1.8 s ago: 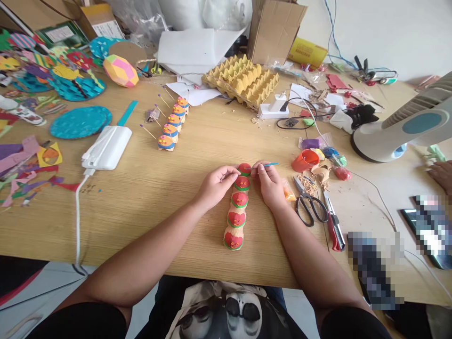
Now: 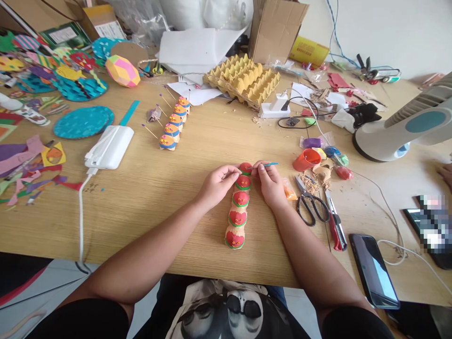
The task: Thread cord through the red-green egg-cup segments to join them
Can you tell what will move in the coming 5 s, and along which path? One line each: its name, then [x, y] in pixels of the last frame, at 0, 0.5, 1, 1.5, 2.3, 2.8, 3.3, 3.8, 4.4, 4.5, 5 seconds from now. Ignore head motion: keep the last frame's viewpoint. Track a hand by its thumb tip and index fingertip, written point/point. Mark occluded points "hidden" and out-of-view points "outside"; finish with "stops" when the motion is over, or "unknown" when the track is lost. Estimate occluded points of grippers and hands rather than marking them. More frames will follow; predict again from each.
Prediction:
thin blue-handled craft tool: [269, 164] [270, 164] [270, 164] [271, 165] [295, 170] [270, 179] [264, 185] [265, 185] [269, 184] [270, 182] [278, 175]
left hand: [240, 173]/[241, 174] [239, 173]/[241, 174] [239, 173]/[241, 173] [239, 173]/[241, 173] [238, 177]/[234, 172] [240, 180]/[239, 181] [246, 192]/[249, 188] [244, 192]/[248, 191] [243, 191]/[246, 192] [241, 189]/[244, 190] [233, 174]/[234, 175]
right hand: [260, 163]/[254, 170] [261, 163]/[256, 168] [260, 163]/[255, 168] [262, 163]/[257, 167] [295, 161]/[279, 175] [252, 178]/[247, 180] [244, 193]/[244, 191] [243, 195]/[245, 193] [245, 195]/[248, 194] [247, 187]/[251, 189] [269, 166]/[264, 185]

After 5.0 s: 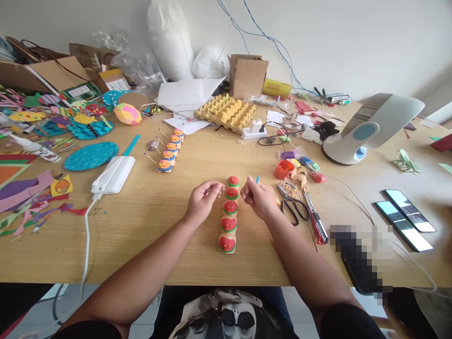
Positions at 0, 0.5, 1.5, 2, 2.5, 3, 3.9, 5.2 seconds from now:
thin blue-handled craft tool: [256, 182] [253, 183] [251, 186] [261, 186] [259, 187] [261, 188] [257, 188] [250, 199]
left hand: [221, 185]/[223, 187] [226, 190]/[226, 188] [230, 196]/[236, 190] [227, 193]/[232, 188] [227, 196]/[231, 191] [229, 193]/[233, 190] [227, 192]/[231, 188] [234, 198]/[235, 197]
right hand: [247, 175]/[247, 192] [239, 186]/[236, 188] [236, 189]/[237, 194] [249, 178]/[246, 190] [245, 179]/[242, 182] [247, 180]/[243, 181] [244, 180]/[241, 183] [236, 195]/[235, 205]

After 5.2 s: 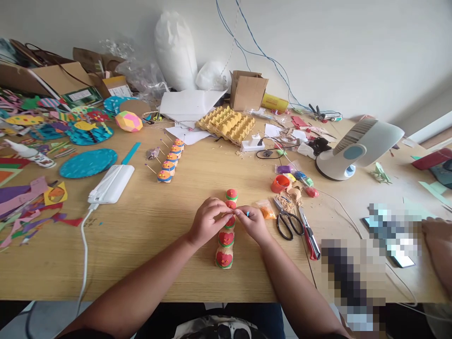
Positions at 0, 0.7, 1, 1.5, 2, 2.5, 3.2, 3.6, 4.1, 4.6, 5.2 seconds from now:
right hand: [234, 210]/[232, 218] [240, 207]/[244, 217] [236, 209]/[236, 211] [238, 206]/[237, 216] [237, 206]/[235, 214] [233, 211]/[231, 218] [232, 214]/[232, 214] stops

